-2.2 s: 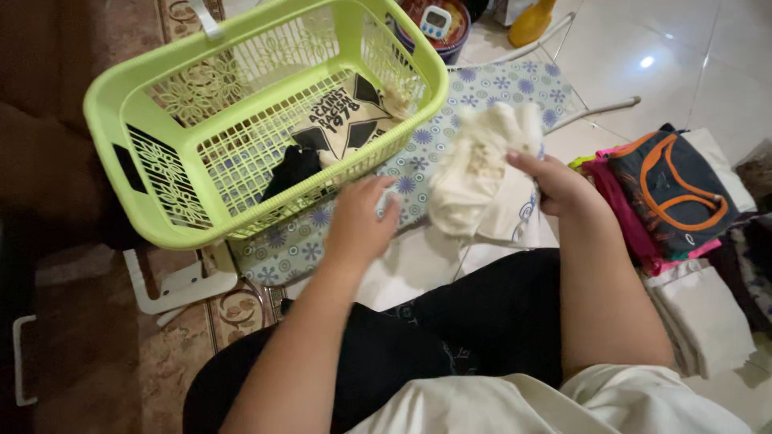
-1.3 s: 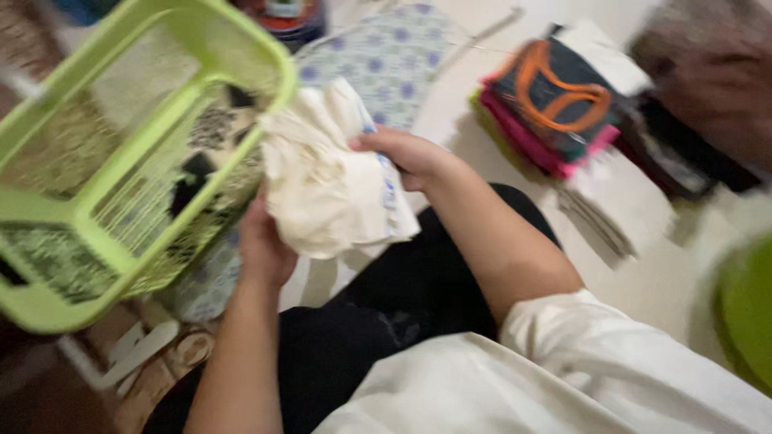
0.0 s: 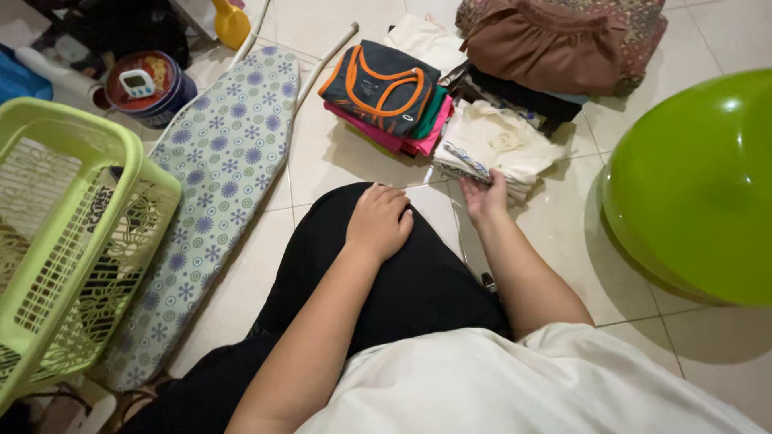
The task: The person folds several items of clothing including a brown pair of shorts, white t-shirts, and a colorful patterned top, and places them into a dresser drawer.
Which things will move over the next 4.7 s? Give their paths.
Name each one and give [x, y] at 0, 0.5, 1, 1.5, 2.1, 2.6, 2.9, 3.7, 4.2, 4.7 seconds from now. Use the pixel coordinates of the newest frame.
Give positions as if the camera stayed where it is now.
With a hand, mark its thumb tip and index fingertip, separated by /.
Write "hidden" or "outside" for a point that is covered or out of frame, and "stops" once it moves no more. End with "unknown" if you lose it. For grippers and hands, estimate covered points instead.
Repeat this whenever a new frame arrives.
lime green laundry basket: [70, 247] [70, 247] [70, 247] [70, 247] [16, 240] outside stops
left hand: [409, 211]/[406, 200] [410, 210]/[407, 199] [406, 216]/[399, 190] [214, 244]/[158, 213] [118, 265]/[59, 235] outside outside outside outside unknown
right hand: [497, 166]/[482, 163] [498, 164]/[472, 171] [469, 164]/[462, 175] [354, 204]/[352, 177] [359, 189]/[361, 171] [240, 289]/[230, 262] outside outside/[104, 426] [227, 344]/[230, 325] [417, 233]/[411, 232]

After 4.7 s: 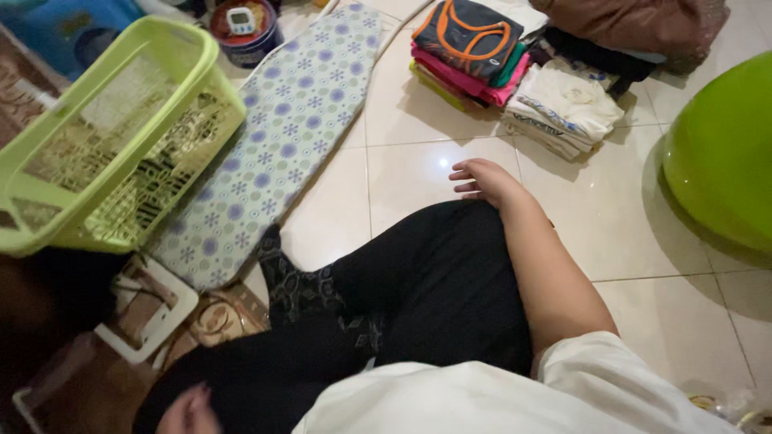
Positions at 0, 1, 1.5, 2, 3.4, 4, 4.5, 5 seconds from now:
cream folded t-shirt with blue print: [567, 102] [566, 104] [568, 114] [448, 147] outside outside outside outside
stack of folded white shirts: [557, 128] [559, 127] [563, 136] [445, 177] outside outside outside outside
right hand: [464, 167]/[456, 170] [570, 114]/[549, 115] [576, 128]/[551, 121] [471, 146]/[467, 156] outside/[41, 410] outside outside outside

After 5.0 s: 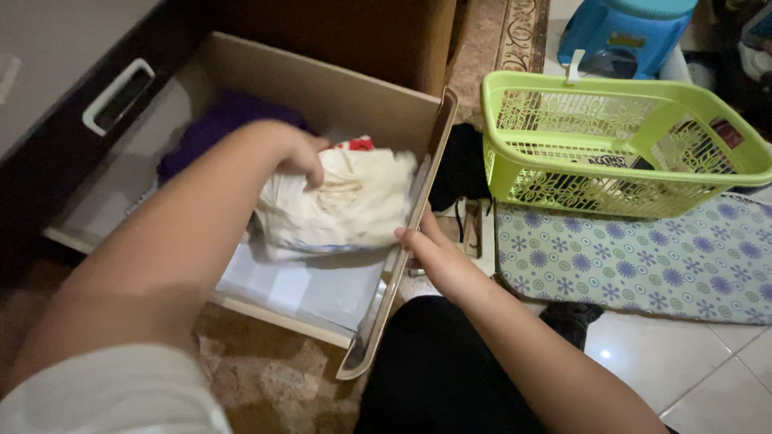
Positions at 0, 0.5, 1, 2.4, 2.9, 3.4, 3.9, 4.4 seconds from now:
cream folded t-shirt with blue print: [338, 195] [372, 180] [362, 156] hidden hidden hidden hidden hidden
stack of folded white shirts: [332, 239] [359, 221] [357, 199] hidden hidden hidden hidden hidden
left hand: [317, 191]/[337, 159] [340, 178]/[339, 156] [350, 272]/[337, 272] outside outside outside outside outside
right hand: [404, 233]/[413, 196] [410, 229]/[415, 193] [415, 229]/[423, 194] outside outside outside outside [751, 426]/outside

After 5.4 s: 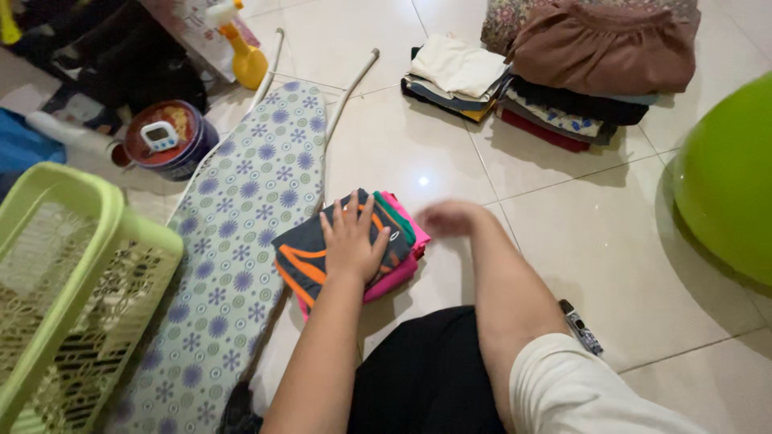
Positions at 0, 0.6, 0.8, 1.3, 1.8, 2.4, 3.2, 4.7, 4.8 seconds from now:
stack of cream, blue and yellow garments: [455, 76] [468, 74] [465, 78] [457, 77] [449, 127] [549, 346] outside outside outside
pale pink camisole bundled with black garment: hidden hidden hidden hidden hidden [554, 332] outside [174, 401] [178, 394]
left hand: [388, 231]/[369, 197] [388, 232]/[374, 195] [389, 232]/[376, 195] [390, 230]/[374, 193] [390, 232]/[372, 194] [367, 354]/[350, 321] outside outside outside
right hand: [422, 215]/[422, 224] [489, 85]/[486, 97] [475, 93]/[481, 99] [465, 84]/[466, 107] [485, 155]/[478, 150] [581, 277]/[578, 242] outside [207, 432]/[167, 417] [202, 426]/[174, 409]

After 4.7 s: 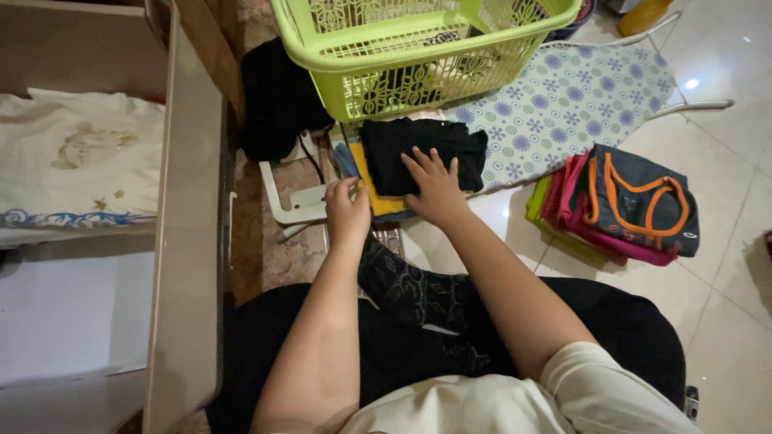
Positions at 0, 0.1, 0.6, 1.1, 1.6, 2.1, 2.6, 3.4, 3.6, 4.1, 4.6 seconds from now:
stack of cream, blue and yellow garments: [376, 187] [377, 186] [370, 184] [361, 169] [369, 178] [377, 175] stops
pale pink camisole bundled with black garment: [422, 154] [422, 154] [419, 153] [421, 153] [414, 154] [415, 127] [465, 128] [487, 290] [488, 333] [363, 342] outside
left hand: [362, 186]/[354, 179] [360, 184]/[355, 177] [364, 184]/[363, 179] [380, 199]/[376, 175] [365, 177]/[372, 170] [365, 171]/[375, 162] [391, 185]/[417, 176] [358, 223]/[452, 227] [412, 292]/[477, 283] [279, 374]/[331, 334] outside
right hand: [409, 197]/[405, 158] [406, 189]/[403, 158] [399, 177]/[404, 152] [389, 195]/[390, 152] [402, 187]/[402, 151] [443, 150]/[444, 130] [537, 117]/[498, 91] [597, 256]/[546, 207] [573, 278]/[532, 248] [452, 266]/[388, 246] outside

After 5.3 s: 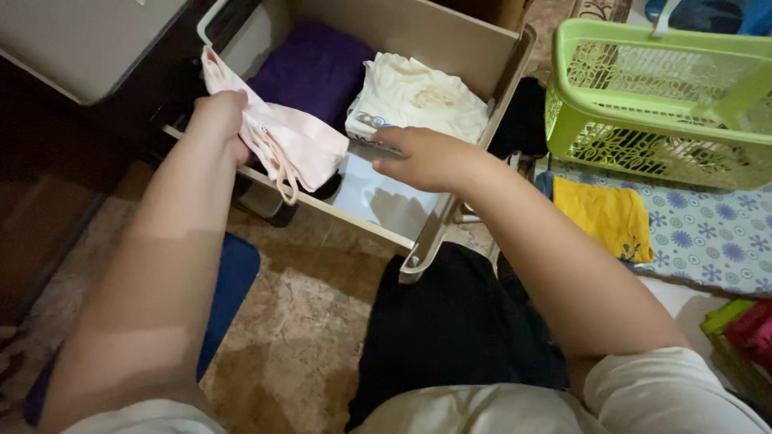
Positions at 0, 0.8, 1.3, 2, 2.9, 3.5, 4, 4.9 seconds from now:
stack of cream, blue and yellow garments: [598, 219] [598, 219] [598, 219] [598, 219] [612, 222] [614, 223] [612, 213] [612, 213]
pale pink camisole bundled with black garment: [283, 135] [291, 166] [290, 172] [290, 179] stops
left hand: [243, 94]/[238, 93] [290, 114]/[280, 93] [287, 162]/[288, 151] [303, 143]/[303, 134] [534, 259]/[535, 260] [542, 239]/[539, 222] [536, 225]/[529, 217] [514, 208]/[506, 192]
right hand: [376, 165]/[376, 137] [387, 176]/[400, 166] [385, 176]/[395, 166] [448, 185]/[443, 160] [626, 243]/[627, 245] [580, 270]/[595, 231] [569, 244]/[586, 223] [527, 135]/[531, 122]

